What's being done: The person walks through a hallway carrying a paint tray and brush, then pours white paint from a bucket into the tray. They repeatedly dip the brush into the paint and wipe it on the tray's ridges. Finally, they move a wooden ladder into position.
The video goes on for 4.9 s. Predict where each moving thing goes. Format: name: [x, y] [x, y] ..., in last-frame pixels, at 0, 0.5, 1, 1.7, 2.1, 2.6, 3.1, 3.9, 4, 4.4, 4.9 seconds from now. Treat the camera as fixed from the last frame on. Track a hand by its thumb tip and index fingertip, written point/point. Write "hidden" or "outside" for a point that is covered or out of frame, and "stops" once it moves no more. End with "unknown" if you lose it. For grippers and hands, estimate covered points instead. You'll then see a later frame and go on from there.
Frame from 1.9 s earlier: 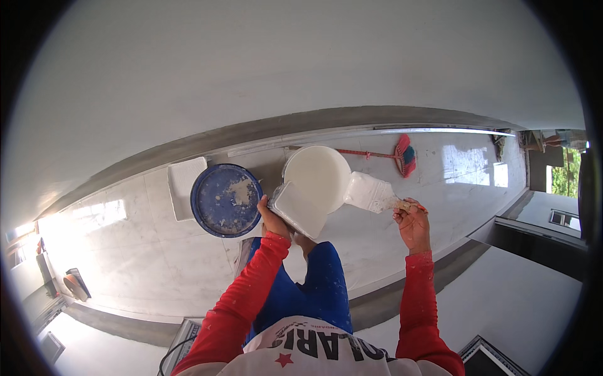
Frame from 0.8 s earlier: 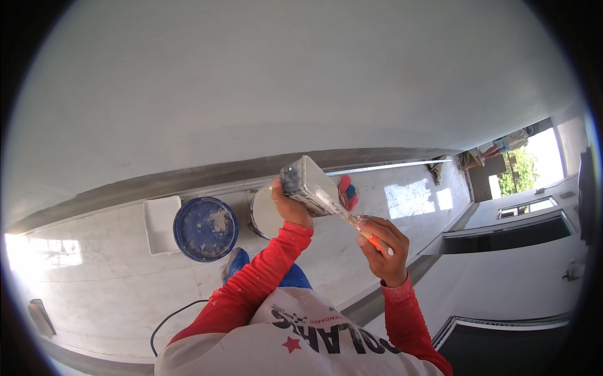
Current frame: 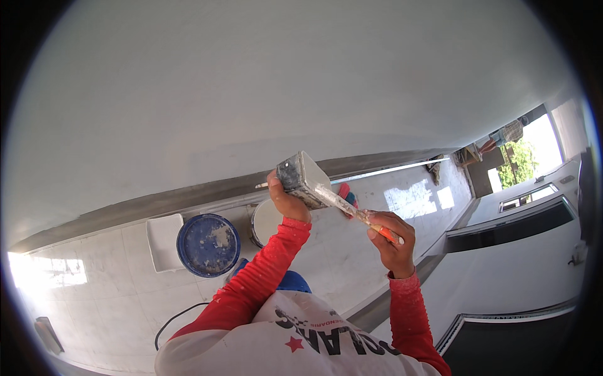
small rectangular paint container: [303, 180] [305, 175] [309, 169] [297, 168] [287, 165] [294, 182] [286, 181] [284, 184] [282, 182] [277, 184] [281, 192]
wide paintbrush with orange handle: [353, 211] [392, 199] [392, 180] [378, 193] [394, 203] [385, 200] [366, 210] [338, 228] [338, 229] [387, 206] [354, 211]
left hand: [270, 179]/[283, 167] [266, 172]/[283, 161] [260, 171]/[285, 154] [245, 169]/[273, 150] [233, 172]/[259, 148] [245, 176]/[273, 163] [237, 178]/[262, 164] [233, 189]/[256, 169] [231, 189]/[254, 170] [222, 189]/[251, 168] [230, 188]/[256, 174]
right hand: [370, 232]/[372, 217] [427, 229]/[430, 214] [419, 205]/[422, 192] [397, 215]/[403, 203] [416, 222]/[421, 210] [410, 222]/[423, 210] [386, 240]/[398, 229] [352, 247]/[353, 245] [353, 251]/[354, 251] [417, 237]/[427, 219] [390, 222]/[390, 208]

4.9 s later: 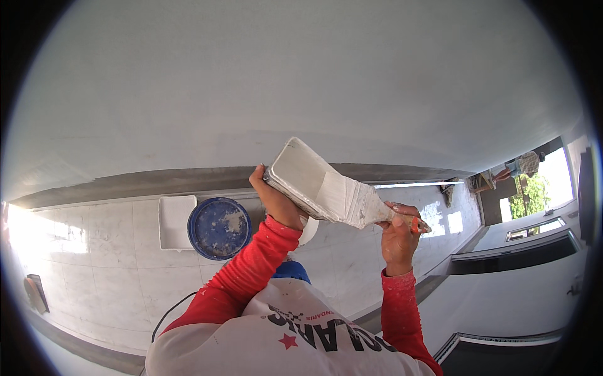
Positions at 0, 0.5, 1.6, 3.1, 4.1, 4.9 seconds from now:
small rectangular paint container: [301, 178] [298, 178] [285, 178] [287, 190] [291, 185] [287, 176]
wide paintbrush with orange handle: [366, 205] [369, 209] [373, 237] [353, 212] [340, 222] [342, 219]
left hand: [256, 167]/[282, 159] [253, 166]/[279, 160] [244, 166]/[266, 152] [249, 195]/[268, 171] [251, 181]/[268, 172] [246, 182]/[264, 162]
right hand: [397, 219]/[398, 207] [397, 217]/[398, 207] [395, 267]/[404, 260] [378, 207]/[380, 194] [348, 242]/[358, 229] [372, 230]/[374, 231]

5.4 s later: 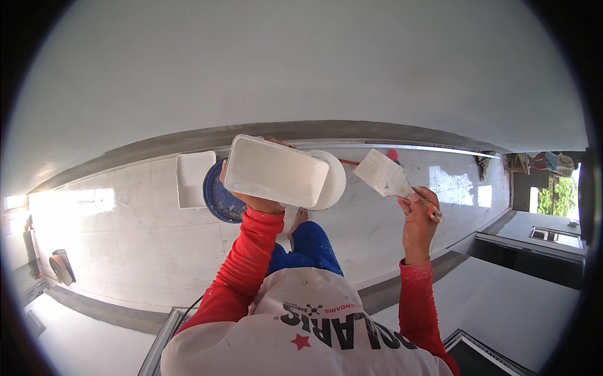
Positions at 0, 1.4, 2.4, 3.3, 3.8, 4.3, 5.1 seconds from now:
small rectangular paint container: [275, 171] [287, 234] [308, 197] [337, 181] [343, 179] [362, 166] [364, 162]
wide paintbrush with orange handle: [395, 183] [305, 181] [379, 189] [370, 238] [376, 259] [439, 250] [431, 259]
left hand: [224, 171]/[263, 142] [266, 228]/[284, 223] [279, 183]/[295, 178] [295, 167]/[316, 155] [306, 165]/[324, 154] [307, 158]/[335, 139] [297, 163]/[330, 133]
right hand: [417, 196]/[419, 188] [305, 182]/[303, 180] [402, 195]/[398, 187] [376, 256]/[382, 243] [383, 282]/[392, 273] [454, 292]/[456, 280] [440, 300]/[446, 294]

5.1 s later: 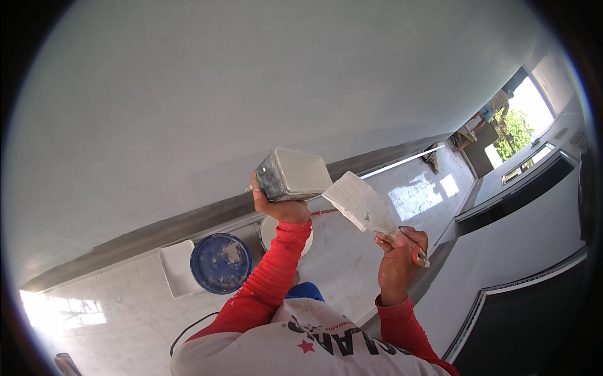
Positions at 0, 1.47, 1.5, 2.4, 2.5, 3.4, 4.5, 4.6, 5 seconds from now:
small rectangular paint container: [293, 175] [242, 228] [240, 235] [271, 280] [270, 278] [263, 254] [281, 193] [278, 192] [264, 186]
wide paintbrush with orange handle: [373, 213] [357, 183] [347, 190] [281, 239] [281, 243] [320, 224] [319, 208] [316, 210] [310, 213]
left hand: [252, 189]/[267, 167] [211, 225]/[223, 213] [210, 231]/[222, 220] [249, 280]/[265, 272] [249, 278]/[264, 271] [236, 247]/[249, 242] [246, 200]/[257, 185] [243, 200]/[255, 185] [232, 196]/[242, 179]
right hand: [401, 236]/[406, 232] [371, 190]/[369, 178] [358, 192]/[356, 183] [280, 239]/[277, 237] [280, 244]/[278, 242] [335, 220]/[331, 218] [332, 221]/[331, 206] [330, 223]/[328, 208] [329, 231]/[326, 215]

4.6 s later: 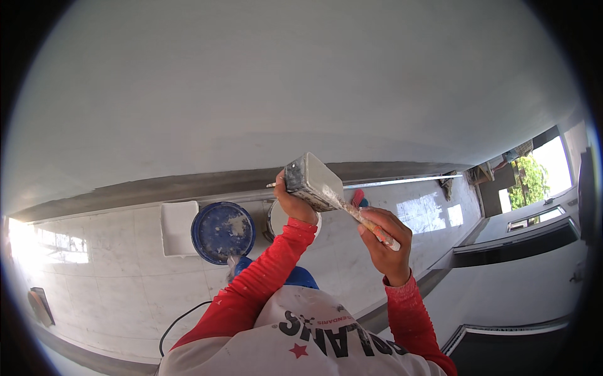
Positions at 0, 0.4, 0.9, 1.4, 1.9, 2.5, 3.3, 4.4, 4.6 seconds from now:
small rectangular paint container: [313, 181] [301, 171] [297, 160] [271, 147] [276, 153] [290, 154] [292, 162] [273, 161] [275, 164]
wide paintbrush with orange handle: [353, 211] [349, 214] [381, 186] [352, 193] [349, 180] [361, 192] [384, 181] [386, 202] [349, 206]
left hand: [275, 180]/[290, 168] [265, 173]/[280, 158] [251, 168]/[268, 146] [227, 166]/[246, 138] [224, 160]/[251, 137] [239, 153]/[256, 139] [237, 169]/[262, 147] [215, 181]/[236, 153] [223, 183]/[244, 156]
right hand: [362, 228]/[367, 213] [361, 236]/[365, 221] [413, 213]/[410, 209] [391, 210]/[392, 209] [374, 223]/[389, 209] [382, 225]/[394, 213] [430, 195]/[415, 195] [419, 241]/[411, 223] [365, 248]/[375, 227]

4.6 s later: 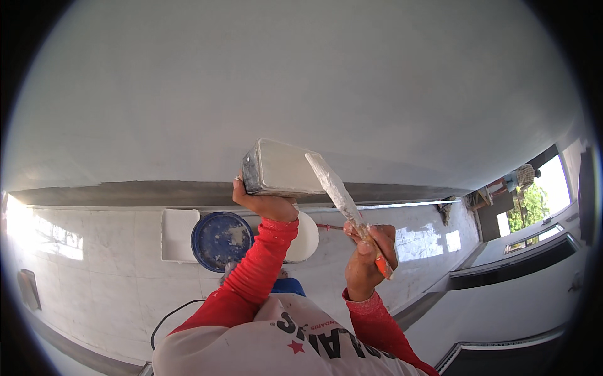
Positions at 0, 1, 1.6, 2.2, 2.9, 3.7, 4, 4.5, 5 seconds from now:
small rectangular paint container: [282, 168] [272, 165] [282, 168] [300, 179] [290, 179] [301, 184] [305, 184] stops
wide paintbrush with orange handle: [347, 207] [341, 193] [424, 208] [361, 206] [355, 194] [352, 199] [347, 216] [353, 210] [347, 211]
left hand: [233, 181]/[254, 159] [223, 179]/[245, 156] [228, 175]/[249, 155] [248, 171]/[276, 158] [252, 181]/[272, 159] [260, 182]/[280, 169] [265, 181]/[285, 168] [272, 175]/[290, 166] [269, 171]/[289, 162]
right hand: [361, 245]/[370, 227] [354, 231]/[362, 230] [436, 244]/[458, 224] [368, 214]/[362, 200] [368, 196]/[364, 180] [357, 212]/[357, 196] [346, 226]/[347, 212] [354, 220]/[357, 207] [350, 222]/[352, 208]

